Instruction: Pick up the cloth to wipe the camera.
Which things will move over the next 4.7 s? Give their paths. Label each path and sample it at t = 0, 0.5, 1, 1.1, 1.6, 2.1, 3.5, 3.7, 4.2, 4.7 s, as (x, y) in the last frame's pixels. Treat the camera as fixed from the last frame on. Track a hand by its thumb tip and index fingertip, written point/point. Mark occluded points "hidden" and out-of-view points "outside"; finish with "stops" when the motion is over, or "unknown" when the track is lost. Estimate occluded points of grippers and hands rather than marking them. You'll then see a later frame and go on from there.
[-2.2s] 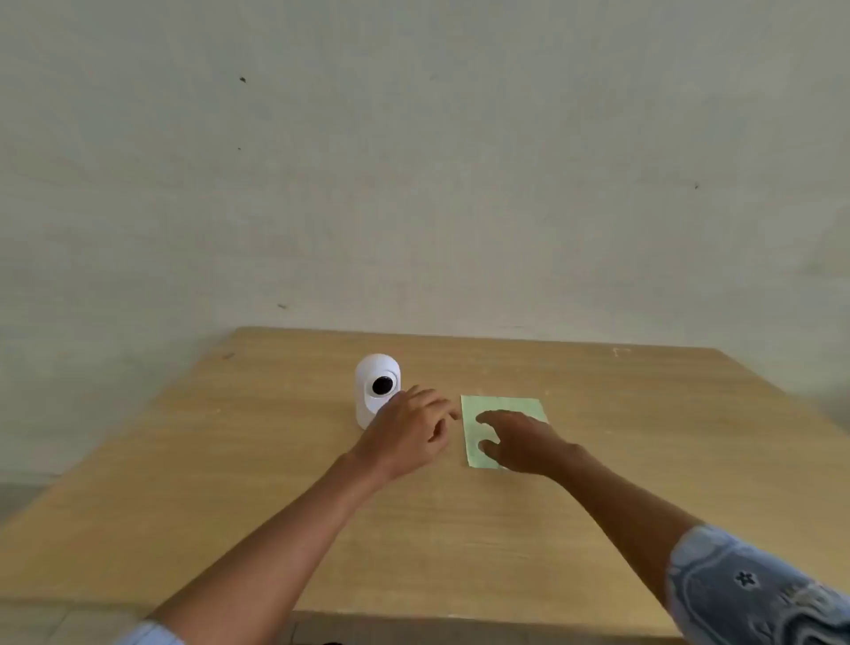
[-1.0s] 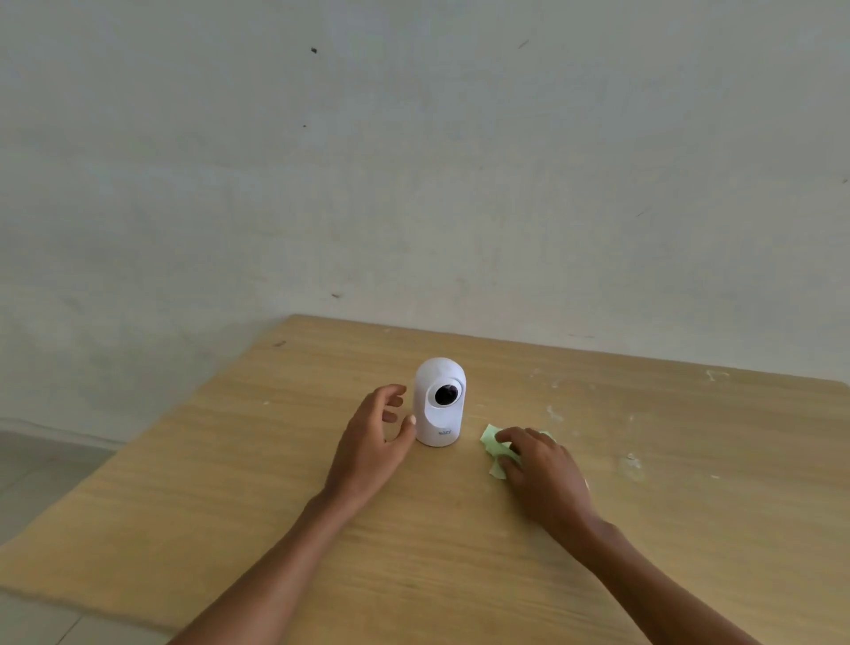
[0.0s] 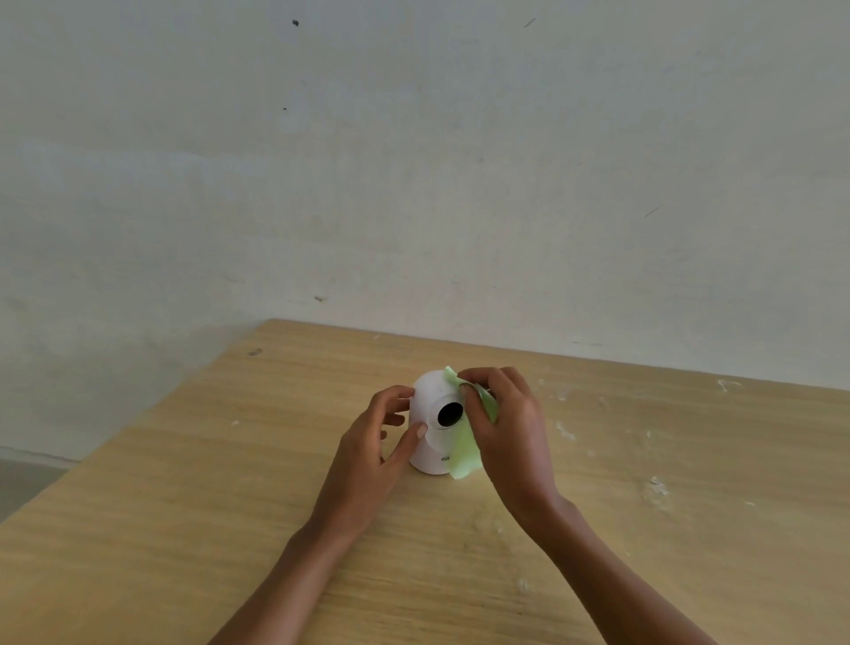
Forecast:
light green cloth: (470, 426) (446, 393) (466, 438) (466, 439) (470, 432) (469, 416) (448, 397) (448, 399) (449, 415) (442, 440)
left hand: (423, 425)/(412, 390) (424, 426)/(416, 390) (428, 429)/(414, 391) (428, 430)/(414, 392) (428, 431)/(414, 392) (428, 431)/(412, 392) (411, 393)/(427, 369) (415, 398)/(426, 366) (417, 396)/(431, 371) (420, 389)/(430, 371)
right hand: (469, 387)/(461, 378) (433, 406)/(430, 393) (471, 394)/(463, 373) (473, 395)/(465, 373) (473, 403)/(466, 379) (472, 410)/(464, 380) (465, 417)/(451, 384) (463, 419)/(449, 385) (456, 452)/(428, 423) (460, 457)/(427, 436)

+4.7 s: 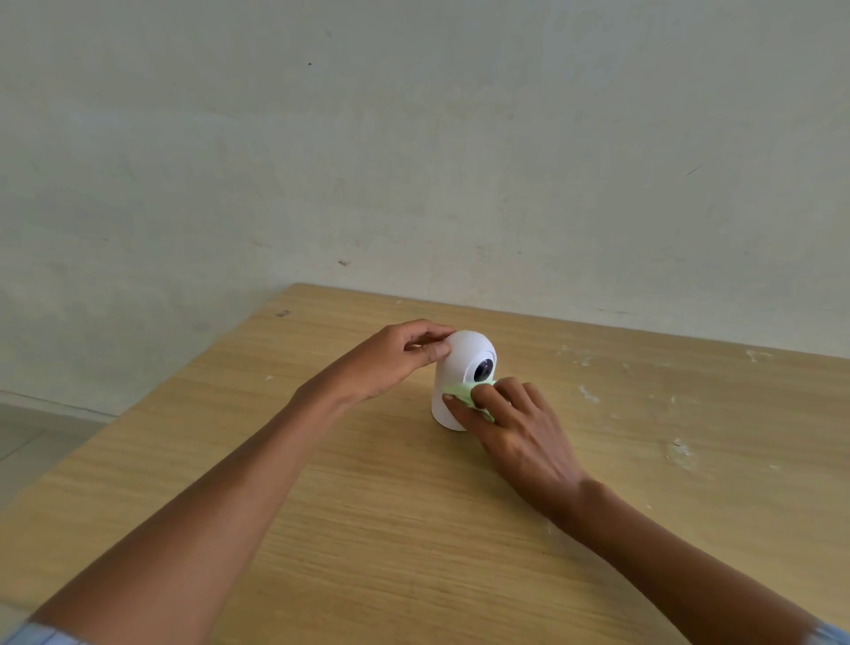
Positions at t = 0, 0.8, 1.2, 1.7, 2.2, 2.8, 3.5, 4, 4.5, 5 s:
light green cloth: (470, 395) (463, 408) (470, 401) (466, 400) (467, 399) (483, 393) (487, 391) (497, 411) (464, 391) (499, 469)
left hand: (448, 346)/(457, 330) (456, 345)/(459, 332) (456, 344)/(461, 329) (465, 345)/(476, 328) stops
right hand: (487, 412)/(455, 391) (486, 428)/(448, 410) (491, 422)/(456, 399) (484, 430)/(465, 406) (474, 421)/(465, 402) (496, 401)/(484, 393) (498, 400)/(490, 397) (503, 373)/(494, 359) (475, 405)/(466, 390) (483, 404)/(474, 392)

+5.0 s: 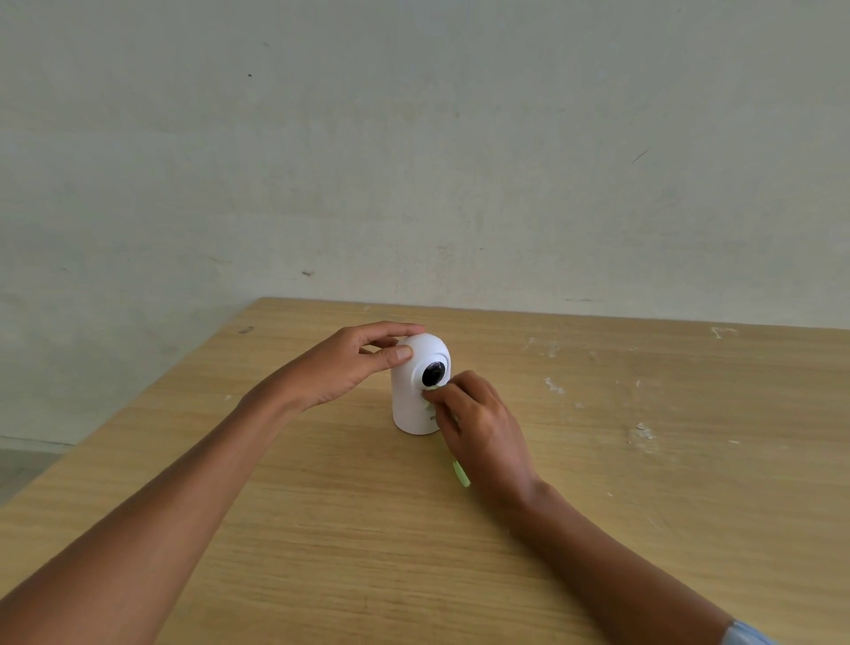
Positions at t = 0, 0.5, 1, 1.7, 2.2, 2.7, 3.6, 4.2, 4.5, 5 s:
light green cloth: (460, 471) (455, 421) (449, 431) (451, 433) (437, 387) (435, 395) (454, 486) (458, 479) (441, 423) (428, 412)
right hand: (440, 406)/(431, 395) (455, 382)/(455, 368) (452, 384)/(472, 364) (452, 380)/(459, 359) (432, 388)/(432, 343) (435, 395)/(434, 360) (465, 442)/(439, 430) (460, 438)/(465, 424) (453, 395)/(443, 384) (446, 379)/(445, 374)

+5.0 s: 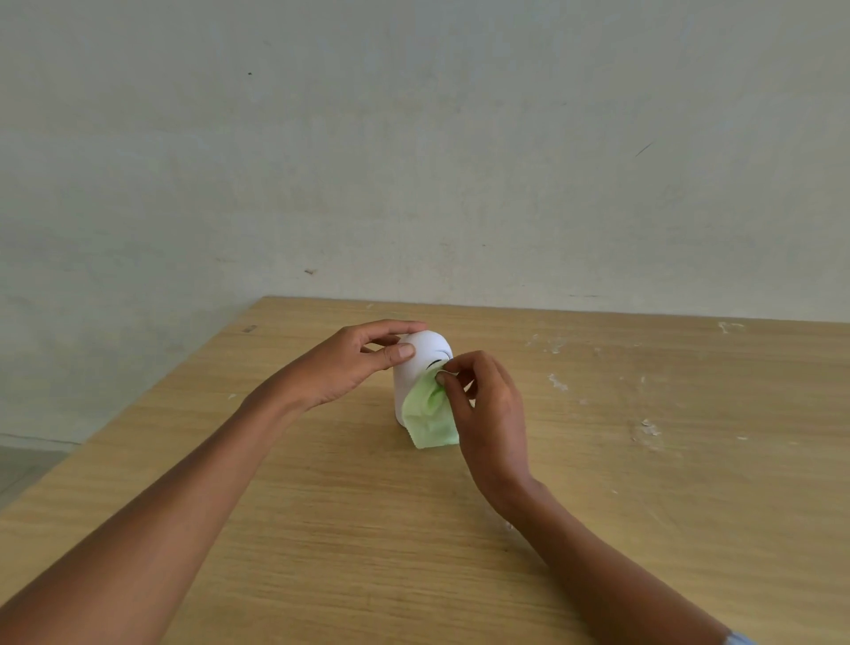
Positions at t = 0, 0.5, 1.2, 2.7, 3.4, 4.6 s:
light green cloth: (430, 410) (431, 401) (438, 411) (440, 418) (496, 400) (469, 372)
right hand: (449, 376)/(447, 372) (451, 361)/(453, 363) (457, 380)/(459, 374) (455, 387)/(461, 388) (508, 374)/(516, 361) (457, 387)/(446, 342)

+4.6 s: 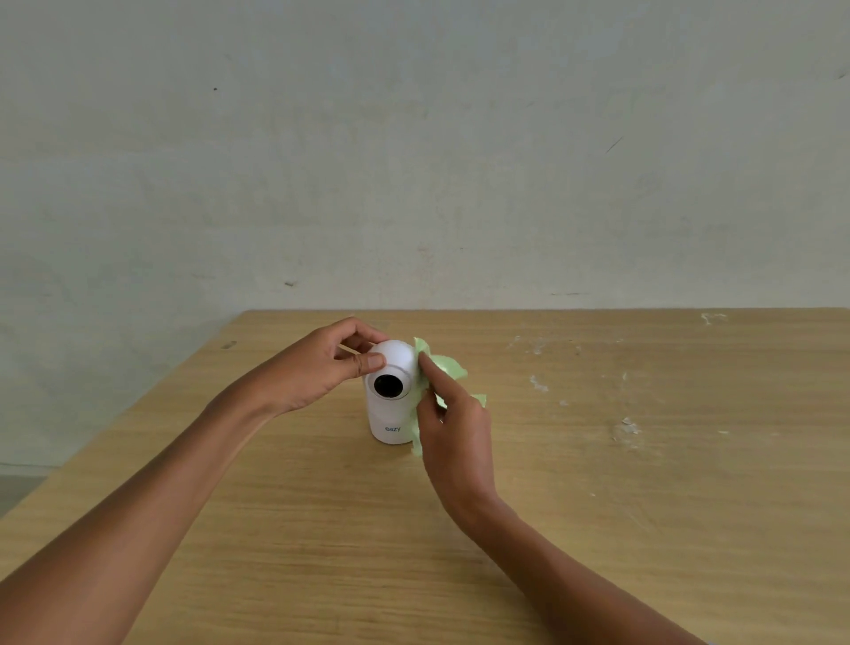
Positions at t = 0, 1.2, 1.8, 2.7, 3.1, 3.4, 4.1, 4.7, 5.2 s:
light green cloth: (438, 380) (425, 403) (376, 353) (363, 390) (357, 406) (365, 396) (362, 374) (364, 356) (371, 452)
left hand: (382, 357)/(389, 341) (388, 369)/(359, 349) (366, 361)/(343, 331) (363, 358)/(372, 348) (356, 366)/(365, 346) (366, 365)/(369, 346) (362, 373)/(360, 352) (377, 367)/(378, 343) (378, 437)/(378, 426)
right hand: (428, 396)/(415, 351) (409, 346)/(380, 333) (397, 357)/(373, 312) (430, 380)/(409, 357) (405, 365)/(401, 363) (407, 361)/(404, 368) (409, 362)/(404, 366) (448, 384)/(408, 364) (448, 388)/(407, 358)

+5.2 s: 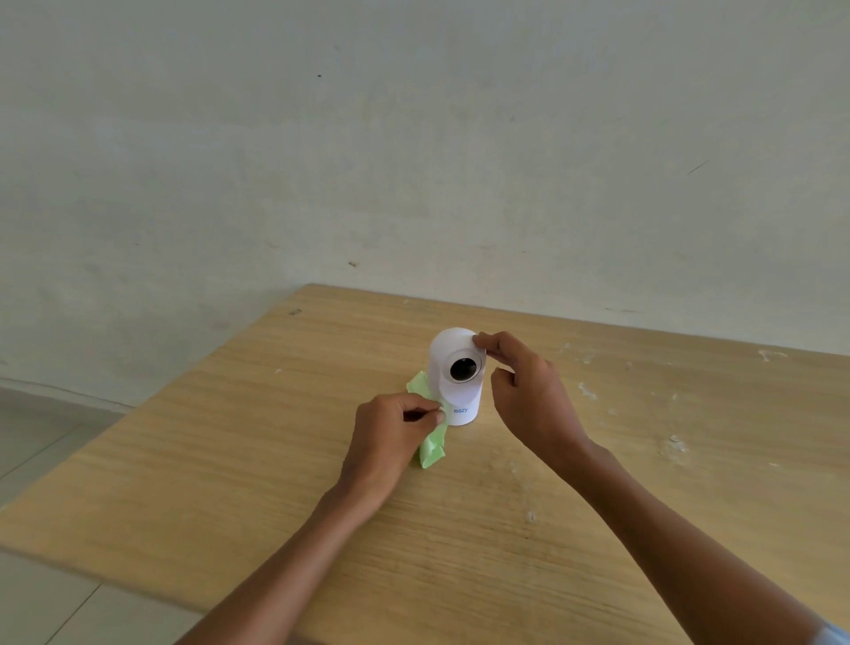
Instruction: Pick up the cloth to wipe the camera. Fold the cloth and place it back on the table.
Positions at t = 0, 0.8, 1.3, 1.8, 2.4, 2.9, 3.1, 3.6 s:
light green cloth: (429, 426) (461, 442) (562, 422) (645, 420) (654, 422) (627, 422) (622, 434) (613, 430)
left hand: (440, 412)/(440, 402) (469, 391)/(488, 392) (575, 369)/(587, 365) (592, 362)/(596, 380) (602, 364)/(606, 358) (575, 421)/(591, 425) (587, 449)/(582, 454) (461, 414)/(443, 404)
right hand: (512, 377)/(477, 344) (503, 427)/(513, 430) (583, 407)/(589, 404) (667, 371)/(664, 394) (683, 379)/(673, 391) (687, 461)/(653, 446) (691, 469)/(650, 457) (628, 462)/(605, 437)

